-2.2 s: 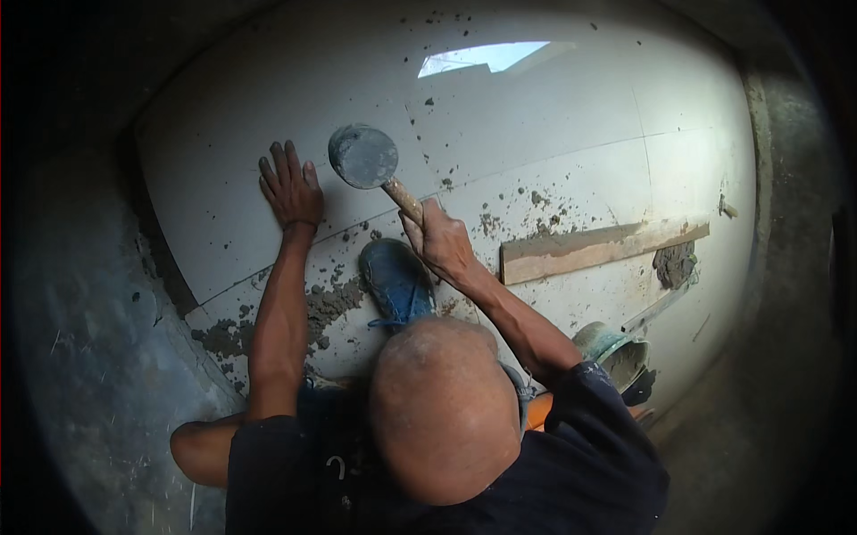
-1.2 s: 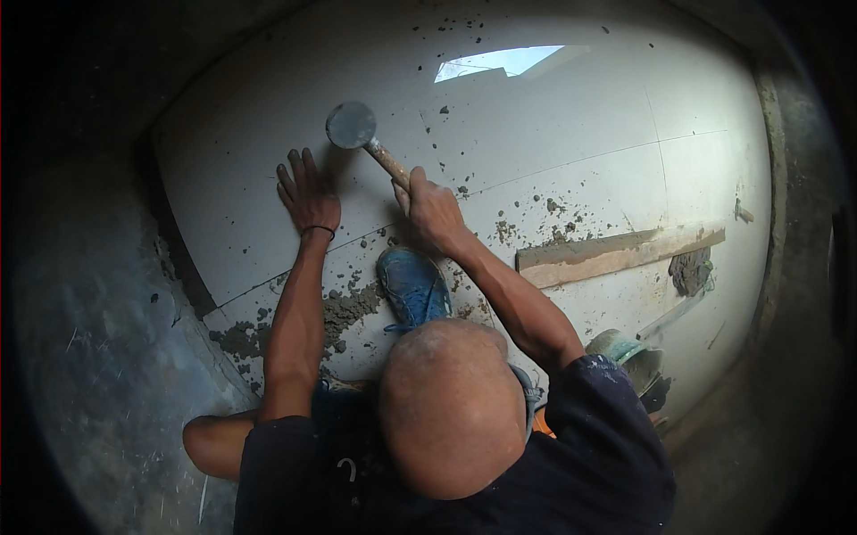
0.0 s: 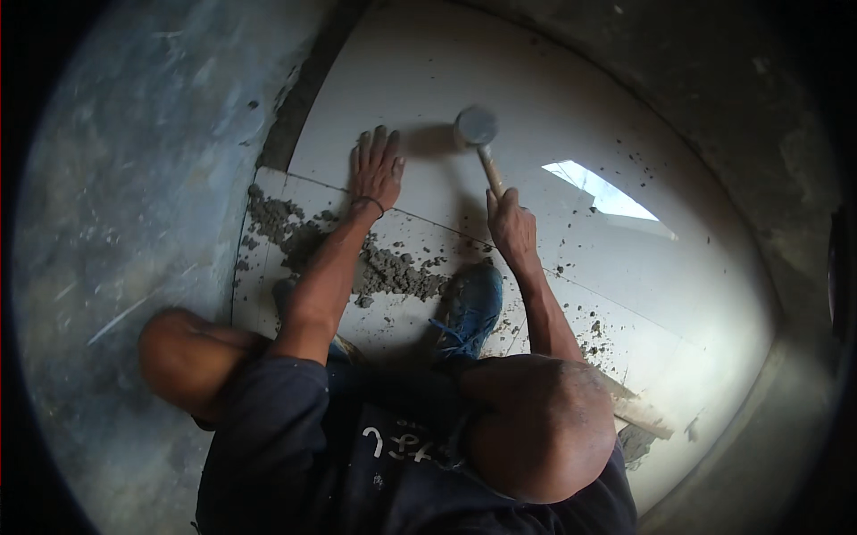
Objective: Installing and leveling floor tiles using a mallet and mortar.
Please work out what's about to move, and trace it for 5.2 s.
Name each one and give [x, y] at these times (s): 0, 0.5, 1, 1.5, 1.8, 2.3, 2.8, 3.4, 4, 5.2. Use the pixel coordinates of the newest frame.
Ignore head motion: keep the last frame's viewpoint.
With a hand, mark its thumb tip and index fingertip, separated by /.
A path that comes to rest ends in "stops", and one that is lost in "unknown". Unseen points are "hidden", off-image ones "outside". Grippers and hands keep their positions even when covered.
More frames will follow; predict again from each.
rubber mallet with wooden handle: [479, 142] [489, 135] [507, 161] [472, 191] [485, 191] [474, 165] [504, 125] [445, 138] [490, 91] [456, 146]
left hand: [399, 158]/[393, 131] [402, 160]/[396, 134] [407, 160]/[399, 134] [406, 159]/[399, 132] [405, 157]/[399, 131] [402, 156]/[395, 129] [366, 147]/[345, 125] stops
right hand: [491, 184]/[508, 190] [495, 191]/[514, 199] [494, 210]/[508, 216] [490, 233]/[506, 233] [486, 228]/[505, 229] [487, 213]/[507, 217] [481, 179]/[495, 180] [461, 182]/[482, 188] [471, 154]/[483, 162] [462, 192]/[480, 198]

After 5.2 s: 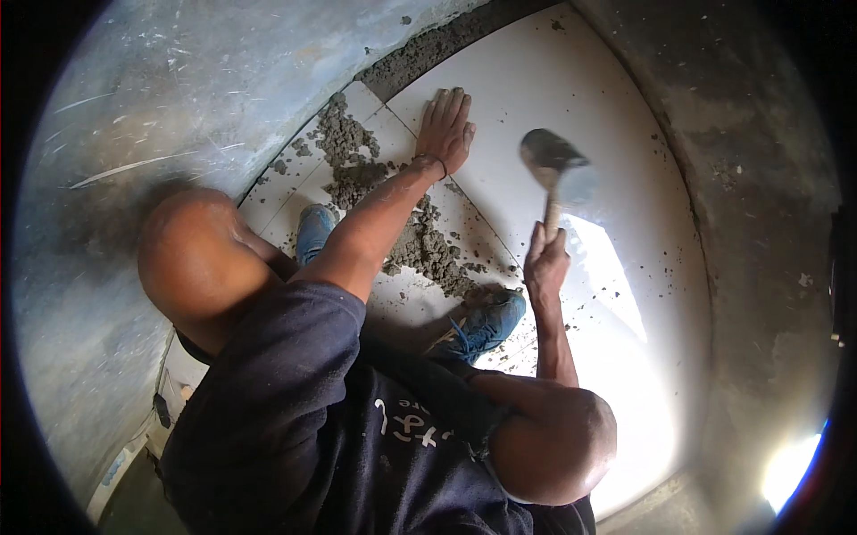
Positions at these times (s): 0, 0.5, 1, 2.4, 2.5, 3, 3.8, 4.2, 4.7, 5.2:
rubber mallet with wooden handle: [556, 183] [531, 170] [515, 195] [538, 137] [525, 141] [497, 141] [513, 150] [554, 134] [607, 115] [583, 128]
left hand: [473, 127]/[467, 95] [472, 127]/[467, 96] [472, 127]/[468, 96] [439, 106]/[426, 78] [439, 107]/[427, 78] [440, 104]/[428, 76] [442, 108]/[430, 80] [441, 108]/[431, 79] [497, 113]/[493, 81] [519, 101]/[525, 75]
right hand: [538, 224]/[547, 238] [527, 220]/[541, 235] [513, 237]/[527, 250] [524, 196]/[536, 207] [516, 194]/[531, 204] [504, 189]/[522, 199] [513, 202]/[529, 217] [543, 189]/[554, 211] [581, 162]/[583, 182] [582, 164]/[588, 185]

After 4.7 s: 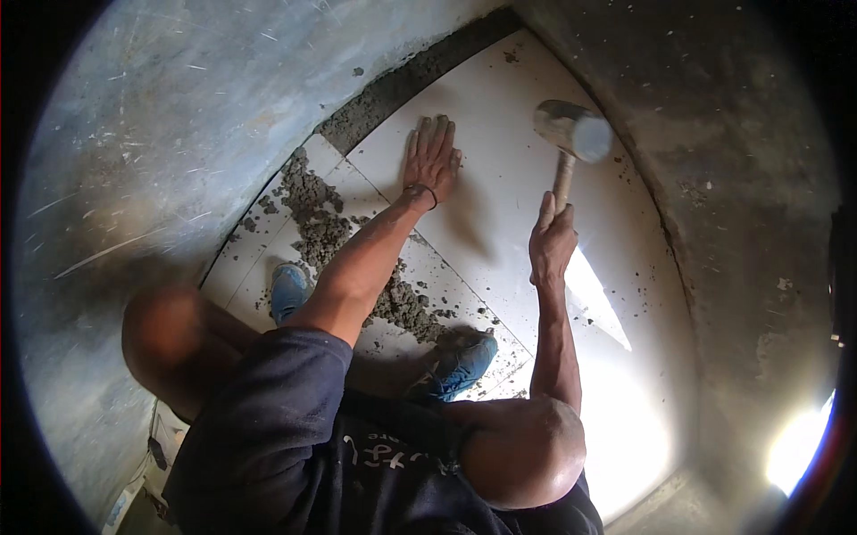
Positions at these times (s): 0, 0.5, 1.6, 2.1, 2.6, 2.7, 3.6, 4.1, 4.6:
rubber mallet with wooden handle: [569, 147] [545, 162] [605, 201] [631, 215] [629, 238] [631, 231] [608, 275] [586, 323] [535, 389]
left hand: [457, 155]/[451, 122] [480, 140]/[484, 112] [553, 177]/[563, 154] [580, 190]/[591, 169] [574, 185]/[588, 165] [570, 184]/[587, 164] [585, 215]/[602, 202] [605, 257]/[620, 256] [522, 343]/[533, 341]
right hand: [543, 200]/[547, 218] [545, 200]/[553, 219] [588, 232]/[586, 252] [608, 251]/[605, 266] [610, 264]/[604, 280] [609, 264]/[604, 280] [581, 313]/[572, 322] [562, 356]/[553, 367] [513, 409]/[506, 417]

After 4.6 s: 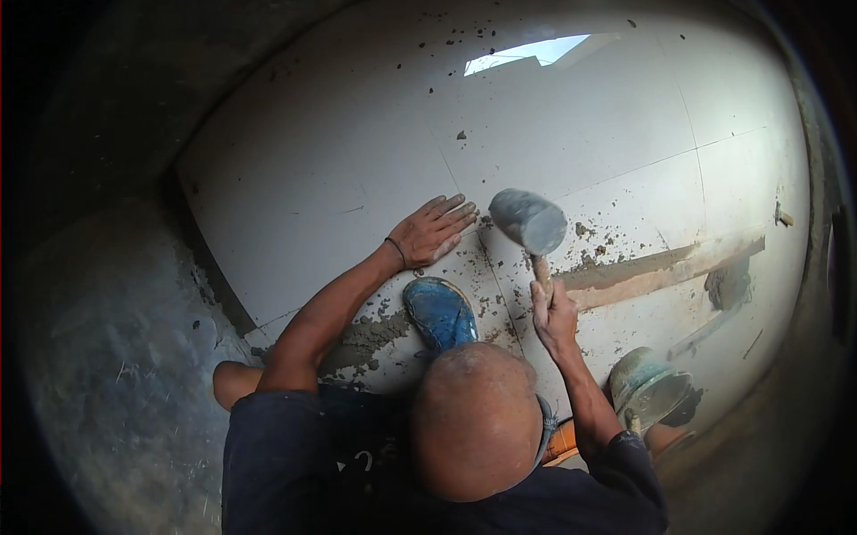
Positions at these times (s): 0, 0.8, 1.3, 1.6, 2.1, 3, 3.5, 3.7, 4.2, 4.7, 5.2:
rubber mallet with wooden handle: [532, 238] [426, 236] [534, 238] [565, 185] [443, 199] [441, 167] [466, 219] [435, 189] [372, 234] [338, 248] [288, 239]
left hand: [458, 234]/[471, 214] [400, 141]/[405, 116] [516, 242]/[527, 210] [475, 268]/[478, 247] [349, 206]/[321, 191] [349, 192]/[321, 177] [356, 200]/[329, 183] [341, 216]/[317, 198] [304, 248]/[281, 238] [266, 277]/[243, 277] [267, 274]/[246, 274]
right hand: [532, 284]/[543, 292] [459, 272]/[482, 269] [528, 290]/[537, 299] [556, 246]/[558, 264] [474, 247]/[496, 246] [486, 214]/[501, 203] [496, 232]/[518, 222] [472, 229]/[495, 218] [402, 252]/[426, 240] [376, 259]/[393, 244] [323, 267]/[345, 253]

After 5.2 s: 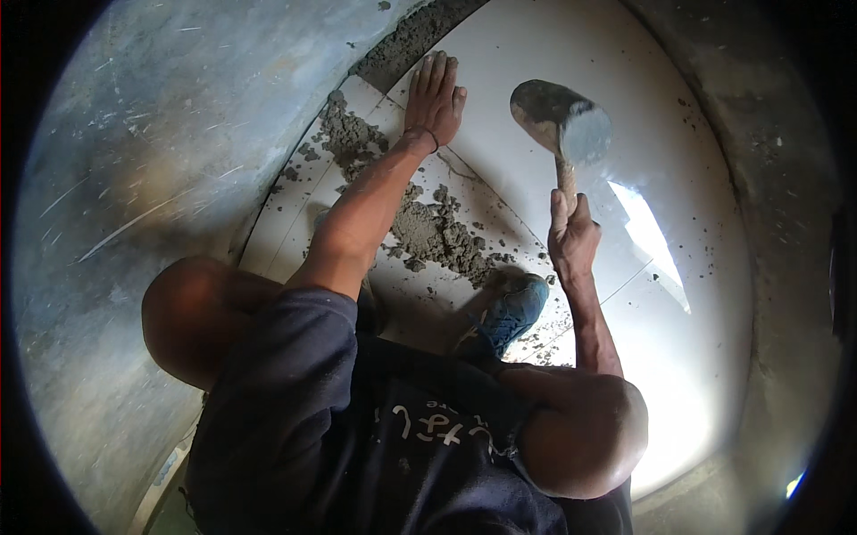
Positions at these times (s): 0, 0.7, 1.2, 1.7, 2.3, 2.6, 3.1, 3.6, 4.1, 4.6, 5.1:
rubber mallet with wooden handle: [562, 140] [532, 151] [542, 141] [545, 125] [523, 136] [536, 116] [608, 122] [647, 118] [608, 128] [513, 101] [496, 99]
left hand: [463, 90]/[452, 60] [464, 86]/[454, 58] [465, 87]/[455, 57] [466, 88]/[458, 59] [469, 77]/[470, 50] [469, 75]/[470, 51] [529, 84]/[538, 59] [538, 79]/[548, 58] [445, 75]/[434, 49] [445, 64]/[438, 36] [444, 61]/[437, 32]
right hand: [551, 195]/[562, 211] [546, 210]/[565, 219] [540, 197]/[557, 202] [554, 186]/[572, 203] [531, 185]/[550, 197] [530, 175]/[547, 190] [589, 162]/[597, 189] [628, 166]/[626, 193] [602, 169]/[608, 201] [516, 161]/[536, 178] [512, 146]/[535, 163]

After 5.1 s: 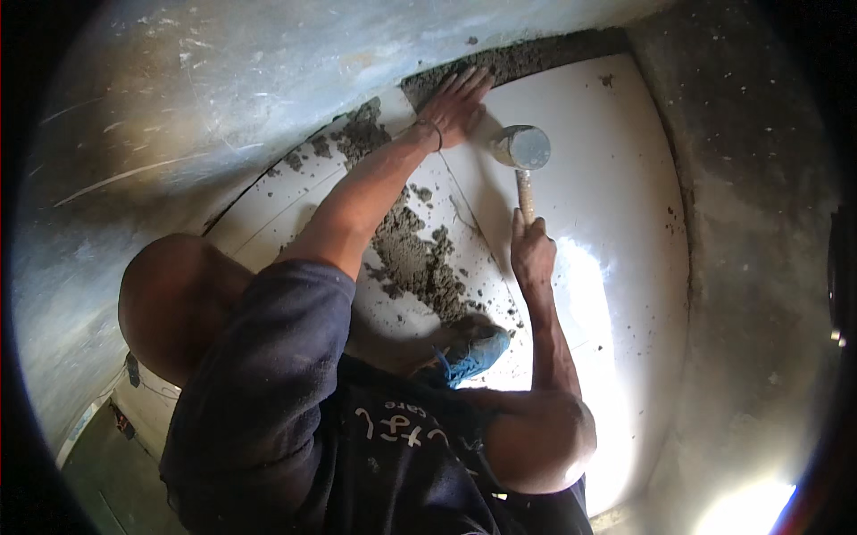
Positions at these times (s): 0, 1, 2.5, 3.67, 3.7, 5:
rubber mallet with wooden handle: [521, 163] [534, 131] [554, 232] [590, 294] [590, 295] [584, 290]
left hand: [484, 106]/[489, 76] [479, 103]/[484, 75] [503, 142]/[505, 109] [462, 205]/[466, 175] [441, 181]/[440, 151] [445, 173]/[434, 142]
right hand: [520, 212]/[533, 231] [532, 184]/[545, 204] [544, 270]/[549, 290] [573, 322]/[557, 339] stops

